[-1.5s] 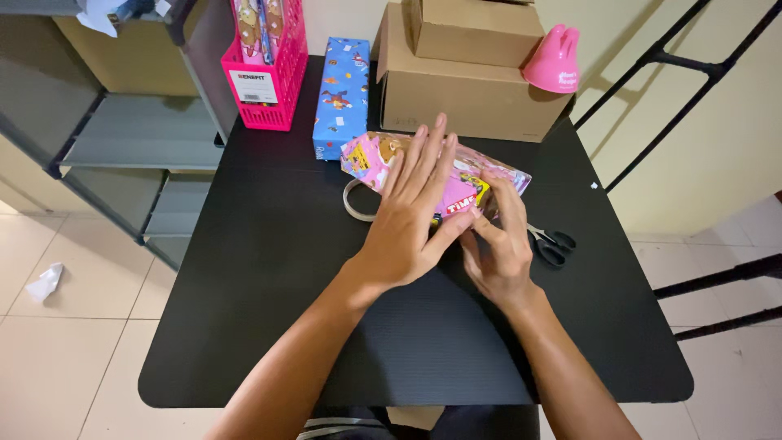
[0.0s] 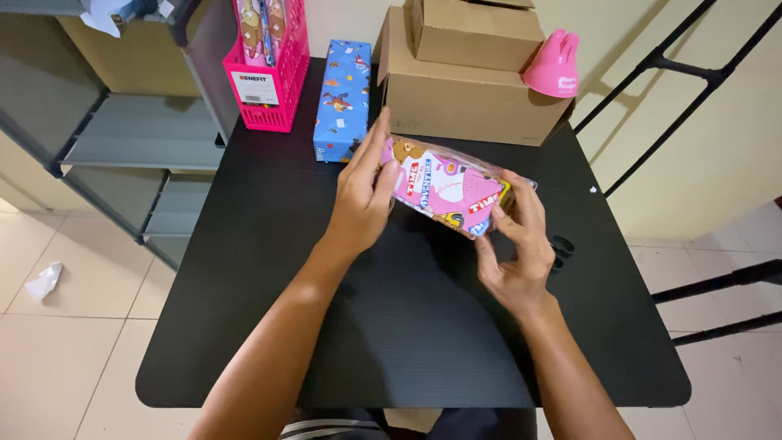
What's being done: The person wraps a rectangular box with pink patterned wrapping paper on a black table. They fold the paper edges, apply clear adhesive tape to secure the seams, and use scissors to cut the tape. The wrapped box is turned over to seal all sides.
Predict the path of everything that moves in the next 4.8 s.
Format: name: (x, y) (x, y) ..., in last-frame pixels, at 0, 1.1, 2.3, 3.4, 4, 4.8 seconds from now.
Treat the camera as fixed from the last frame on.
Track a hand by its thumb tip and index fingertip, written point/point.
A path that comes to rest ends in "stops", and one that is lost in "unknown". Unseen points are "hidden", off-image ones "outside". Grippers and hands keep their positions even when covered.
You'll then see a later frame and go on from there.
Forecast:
pink patterned wrapped box: (447, 187) (485, 177) (500, 181) (495, 180) (497, 190) (483, 183)
left hand: (394, 162)/(382, 114) (433, 183)/(408, 126) (445, 202)/(429, 167) (459, 222)/(462, 183) (426, 222)/(412, 179) (405, 230)/(422, 218)
right hand: (476, 227)/(493, 214) (529, 205)/(559, 185) (526, 204)/(556, 185) (525, 211)/(561, 188) (496, 222)/(512, 198) (482, 248)/(485, 202)

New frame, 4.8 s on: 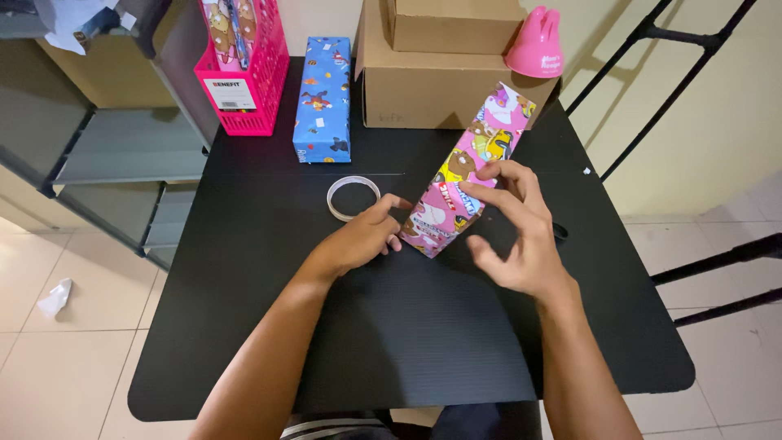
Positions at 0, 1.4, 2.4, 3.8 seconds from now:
pink patterned wrapped box: (468, 171) (440, 165) (433, 161) (431, 160)
left hand: (394, 224)/(412, 210) (436, 207)/(434, 190) (431, 196)/(440, 181) (376, 174)/(384, 163)
right hand: (469, 238)/(467, 191) (447, 211)/(443, 185) (462, 184)/(447, 175) (458, 187)/(447, 175)

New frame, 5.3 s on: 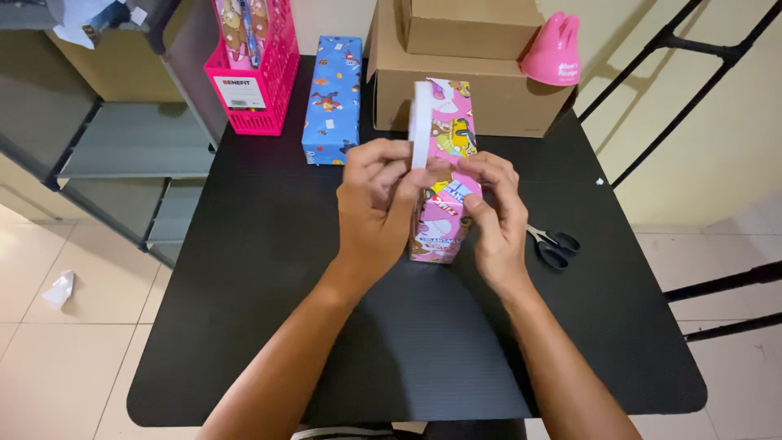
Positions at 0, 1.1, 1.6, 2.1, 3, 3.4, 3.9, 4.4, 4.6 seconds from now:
white tape roll: (420, 128) (455, 136) (466, 133) (464, 139) (456, 152) stops
left hand: (418, 174)/(407, 151) (453, 181)/(447, 163) (451, 185)/(453, 177) (459, 188)/(454, 178) (462, 192)/(461, 178) (466, 190)/(457, 178) (468, 188)/(464, 174) stops
right hand: (470, 200)/(462, 170) (465, 194)/(473, 179) (467, 195)/(477, 186) (467, 196)/(480, 188) (478, 180)/(496, 164) (480, 177)/(496, 164) (498, 177)/(499, 165) (488, 184)/(495, 170) (493, 182)/(495, 169)

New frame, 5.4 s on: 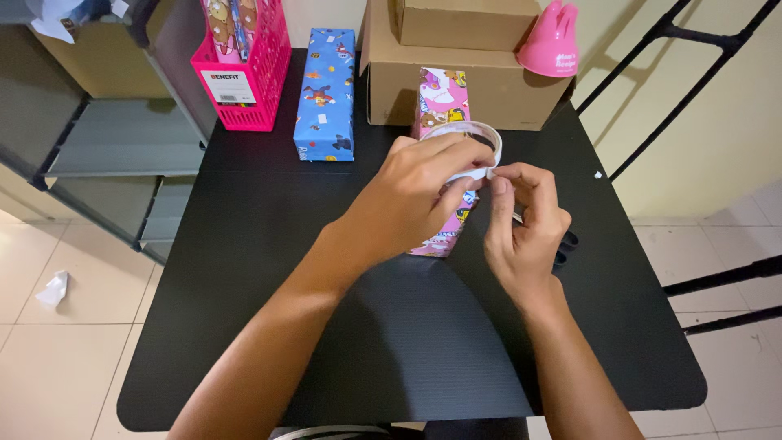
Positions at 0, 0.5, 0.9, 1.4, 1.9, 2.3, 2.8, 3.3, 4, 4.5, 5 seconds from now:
white tape roll: (461, 150) (487, 150) (493, 140) (472, 114) (472, 140) (467, 131) (470, 124) (470, 123) (478, 136) (478, 139) (491, 120)
left hand: (470, 184)/(482, 162) (477, 178)/(499, 168) (487, 177)/(486, 172) (464, 162)/(468, 151) (447, 174)/(452, 166) (442, 174)/(454, 164) (445, 176)/(456, 163) (441, 177)/(454, 163) (469, 163)/(459, 151) (470, 172)/(461, 158) (468, 166)/(469, 145)
right hand: (501, 177)/(502, 170) (501, 180)/(506, 172) (496, 185)/(512, 176) (494, 184)/(502, 181) (485, 185)/(490, 180) (475, 194)/(474, 182) (473, 203)/(467, 179) (469, 206)/(458, 179) stops

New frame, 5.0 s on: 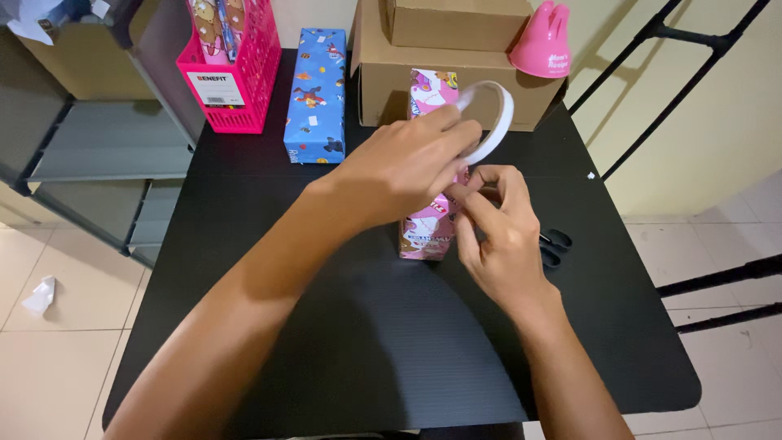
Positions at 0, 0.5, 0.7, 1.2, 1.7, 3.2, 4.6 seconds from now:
white tape roll: (481, 123) (462, 113) (465, 109) (459, 111) (458, 108) stops
left hand: (459, 170)/(459, 149) (454, 159)/(449, 144) (455, 155)/(448, 144) (458, 155)/(447, 146) (454, 157)/(448, 147) (447, 158)/(444, 146) (447, 154)/(446, 142)
right hand: (463, 208)/(450, 188) (465, 206)/(449, 185) (464, 206)/(448, 185) (465, 206)/(447, 186) (467, 207)/(448, 187) (443, 200)/(439, 176) (439, 200)/(445, 171)

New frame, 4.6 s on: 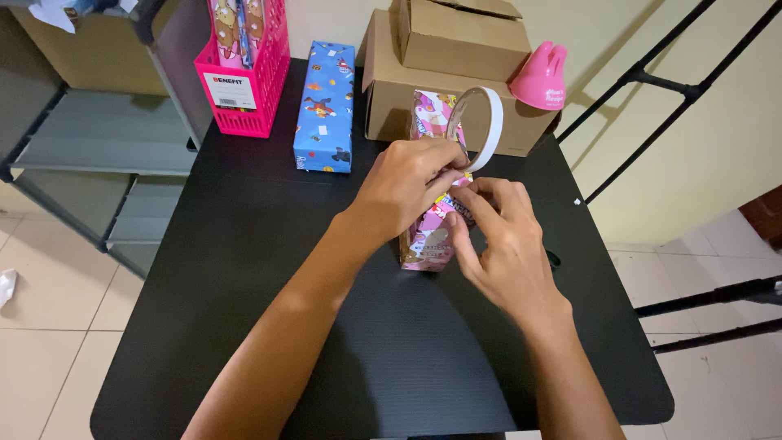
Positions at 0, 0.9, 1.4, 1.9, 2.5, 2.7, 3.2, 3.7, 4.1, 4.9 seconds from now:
black-handled scissors: (552, 259) (552, 259) (552, 259) (552, 259) (552, 259) (552, 259) (552, 259) (552, 259) (552, 259) (541, 242)
right hand: (451, 216)/(459, 189) (447, 216)/(453, 189) (449, 219)/(452, 189) (448, 221)/(453, 188) (446, 219)/(452, 186) (446, 218)/(461, 190) (443, 219)/(444, 193) (445, 222)/(460, 189) (528, 229)/(529, 204) (543, 270)/(546, 237)

